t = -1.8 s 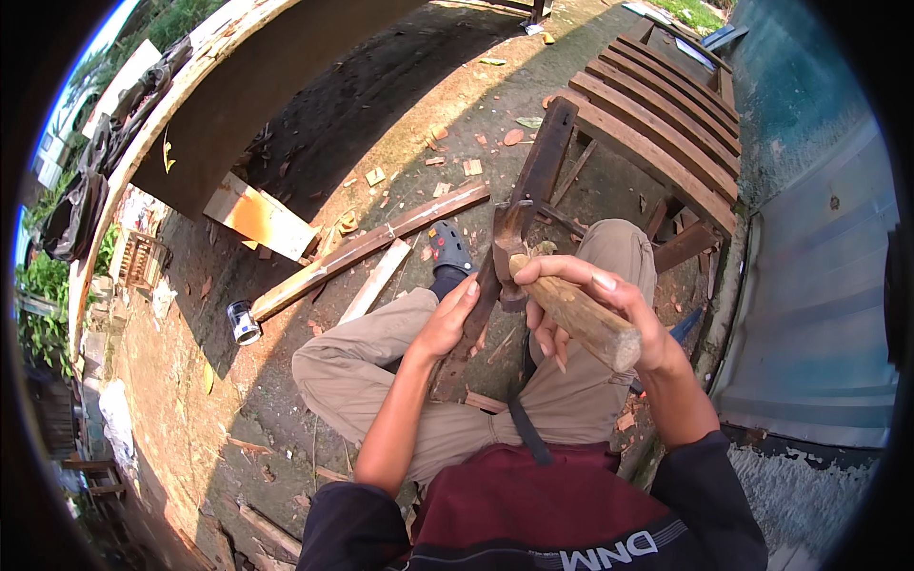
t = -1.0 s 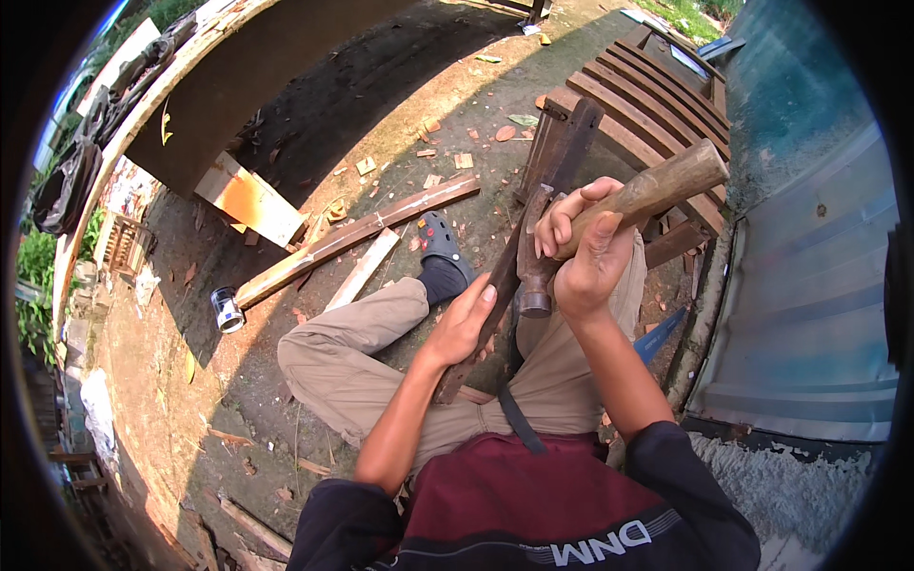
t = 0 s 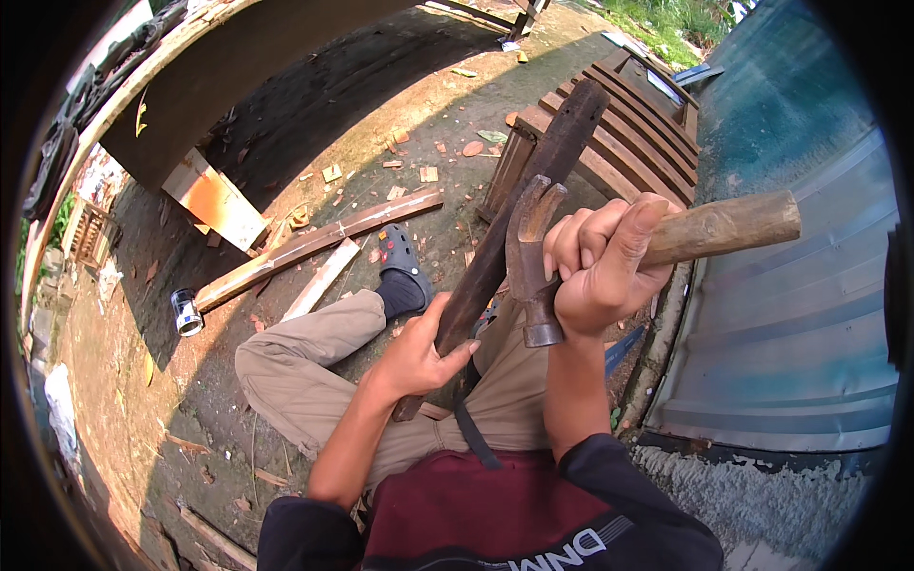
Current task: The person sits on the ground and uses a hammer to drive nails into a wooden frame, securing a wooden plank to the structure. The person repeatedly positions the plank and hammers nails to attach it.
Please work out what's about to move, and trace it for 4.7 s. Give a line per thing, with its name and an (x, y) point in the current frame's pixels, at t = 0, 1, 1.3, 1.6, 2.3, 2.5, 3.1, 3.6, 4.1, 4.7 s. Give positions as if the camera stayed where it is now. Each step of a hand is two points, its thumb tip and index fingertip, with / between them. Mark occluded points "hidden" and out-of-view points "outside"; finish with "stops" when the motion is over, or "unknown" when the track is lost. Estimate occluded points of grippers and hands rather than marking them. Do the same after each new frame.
dark wooden plank: (503, 240) (482, 262) (481, 260) (472, 259) (445, 252) (437, 246) (432, 203) (462, 235) (399, 257) (384, 260)
claw hammer with wooden handle: (643, 243) (620, 227) (616, 220) (607, 210) (576, 198) (566, 205) (606, 246) (571, 269) (567, 291) (483, 273)
left hand: (475, 345)/(466, 299) (459, 365)/(445, 315) (462, 362)/(448, 307) (456, 359)/(441, 305) (423, 340)/(411, 292) (411, 324)/(407, 277) (456, 279)/(442, 246) (520, 311)/(481, 256) (432, 267)/(422, 249) (402, 292)/(411, 271)
right hand: (649, 207)/(630, 206) (623, 194)/(596, 214) (631, 174)/(599, 213) (617, 144)/(590, 181) (541, 152)/(547, 186) (548, 156)/(551, 191) (636, 196)/(640, 231) (599, 224)/(597, 255) (571, 252)/(572, 279) (475, 244)/(471, 269)

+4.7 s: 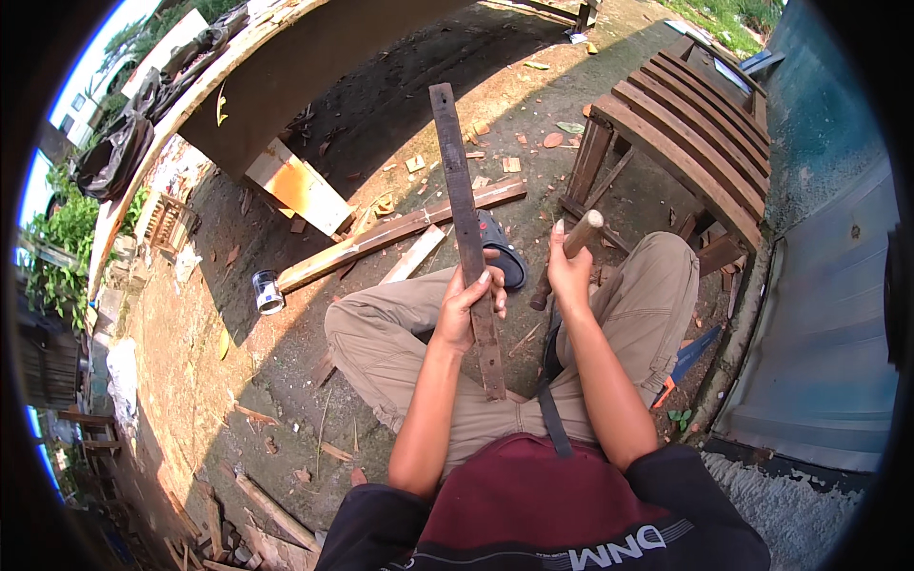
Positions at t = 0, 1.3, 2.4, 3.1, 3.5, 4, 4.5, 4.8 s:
dark wooden plank: (468, 240) (493, 202) (557, 213) (552, 227) (554, 228) (559, 233) (529, 188) (503, 200)
claw hammer with wooden handle: (564, 257) (545, 316) stops
small metal nails: hidden hidden hidden hidden hidden (621, 358) (711, 285) (622, 232)
left hand: (486, 271)/(495, 252) (506, 170)/(500, 180) (543, 173)/(580, 178) (561, 184)/(577, 186) (569, 187)/(579, 188) (577, 189)/(588, 191) (554, 150)/(542, 153) (534, 176)/(516, 173)
right hand: (556, 228)/(553, 253) (576, 253)/(558, 259) (653, 338)/(652, 343) (602, 376)/(612, 374) (599, 372)/(606, 372) (623, 362)/(626, 358) (723, 290)/(719, 268) (627, 231)/(617, 215)

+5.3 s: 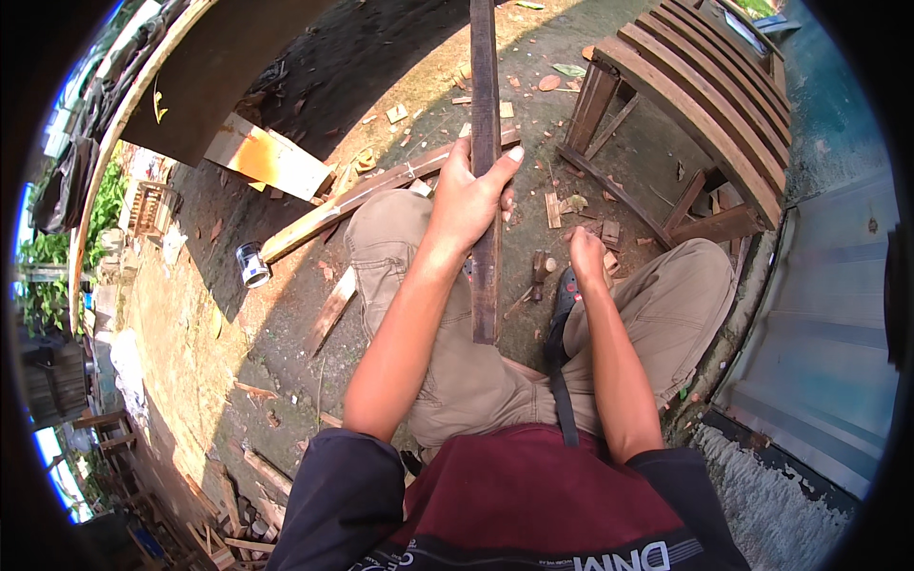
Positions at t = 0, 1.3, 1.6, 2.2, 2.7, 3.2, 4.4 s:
dark wooden plank: (486, 157) (487, 31) hidden hidden hidden hidden (778, 21)
claw hammer with wooden handle: (541, 273) (674, 199) (818, 99) hidden hidden hidden outside
left hand: (525, 151)/(505, 150) (510, 28)/(498, 59) unknown
right hand: (574, 226)/(570, 238) (653, 263)/(662, 271) (807, 144)/(809, 149) unknown

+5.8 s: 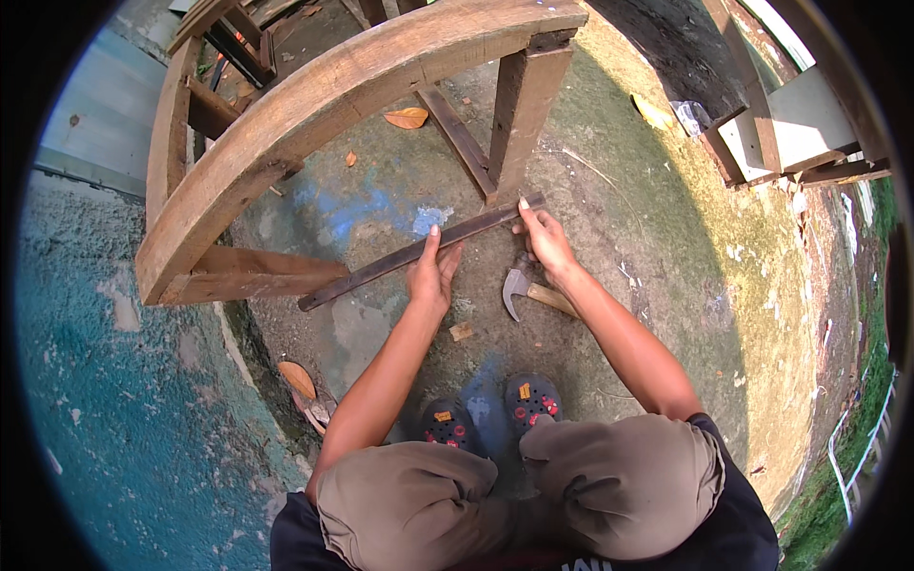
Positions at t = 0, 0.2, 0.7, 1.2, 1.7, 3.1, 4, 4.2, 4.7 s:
dark wooden plank: (424, 248) (419, 239) (416, 237) (419, 234) (415, 236) (415, 227) (416, 229) stops
left hand: (434, 228)/(438, 237) (429, 220)/(435, 228) (389, 239)/(408, 238) (374, 253)/(390, 253) (330, 277)/(348, 273) (342, 284)/(337, 284) (352, 273)/(325, 287) (351, 273)/(315, 288) (351, 273)/(315, 290)
right hand: (521, 206)/(517, 223) (516, 192)/(511, 208) (514, 188)/(511, 203) (521, 187)/(518, 198) (525, 185)/(519, 195) (518, 179)/(513, 193) (526, 177)/(510, 188) stops

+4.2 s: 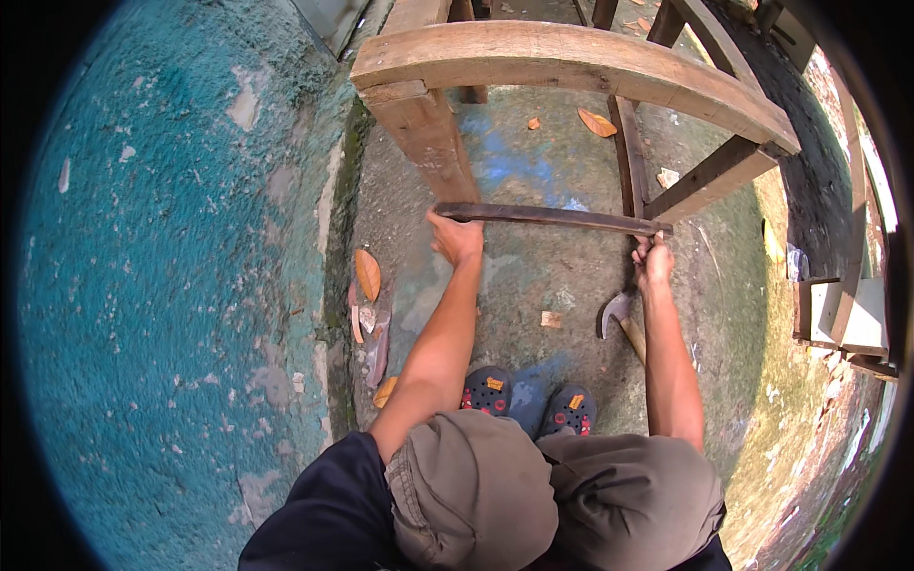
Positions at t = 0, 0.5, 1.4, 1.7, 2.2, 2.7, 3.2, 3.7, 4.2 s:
dark wooden plank: (554, 217) (552, 219) (556, 216) (553, 225) (552, 258) (539, 260) stops
small metal nails: hidden hidden hidden hidden hidden (607, 313) (574, 320) (565, 324) (566, 325)
left hand: (479, 215)/(437, 208) (479, 215)/(436, 209) (452, 212)/(447, 208) (446, 219)/(443, 221) (461, 252)/(445, 243) (534, 271)/(538, 247) (574, 326)/(573, 325) (558, 330)/(555, 323) (563, 339)/(558, 337)
right hand: (661, 229)/(644, 230) (660, 232)/(647, 235) (651, 229)/(644, 233) (647, 235)/(645, 243) (663, 269)/(660, 264) (616, 290)/(614, 282) (582, 304)/(580, 296) (569, 314)/(565, 310) (574, 313)/(563, 308)

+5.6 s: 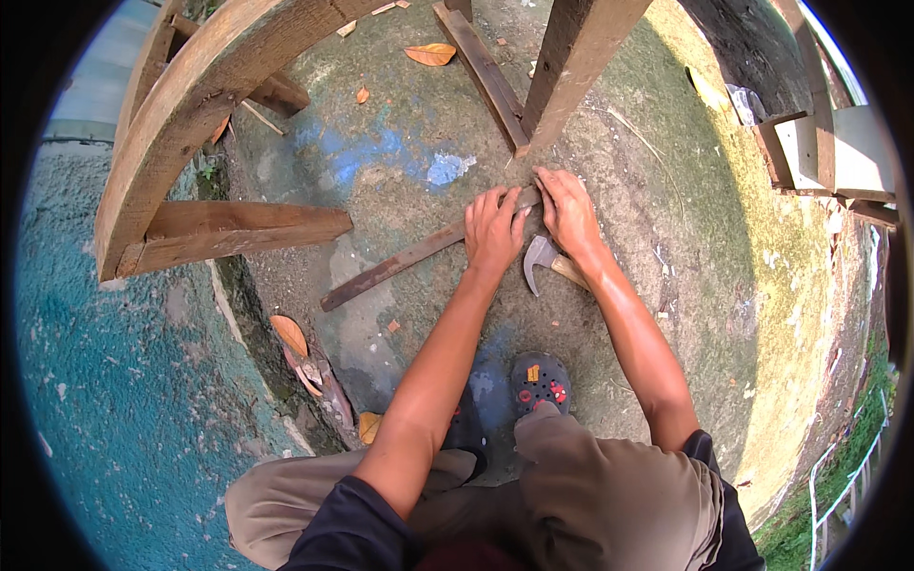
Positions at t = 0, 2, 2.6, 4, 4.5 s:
claw hammer with wooden handle: (564, 267) (564, 267) (564, 267) (568, 272) (583, 246)
small metal nails: (536, 186) (544, 207) (541, 201) (546, 211) (540, 213)
left hand: (524, 211)/(517, 188) (522, 224)/(515, 207) (541, 207)/(536, 199) stops
right hand: (544, 185)/(540, 168) (548, 203)/(554, 195) (550, 205)/(551, 196) (562, 281)/(578, 270) (567, 250)/(582, 237)

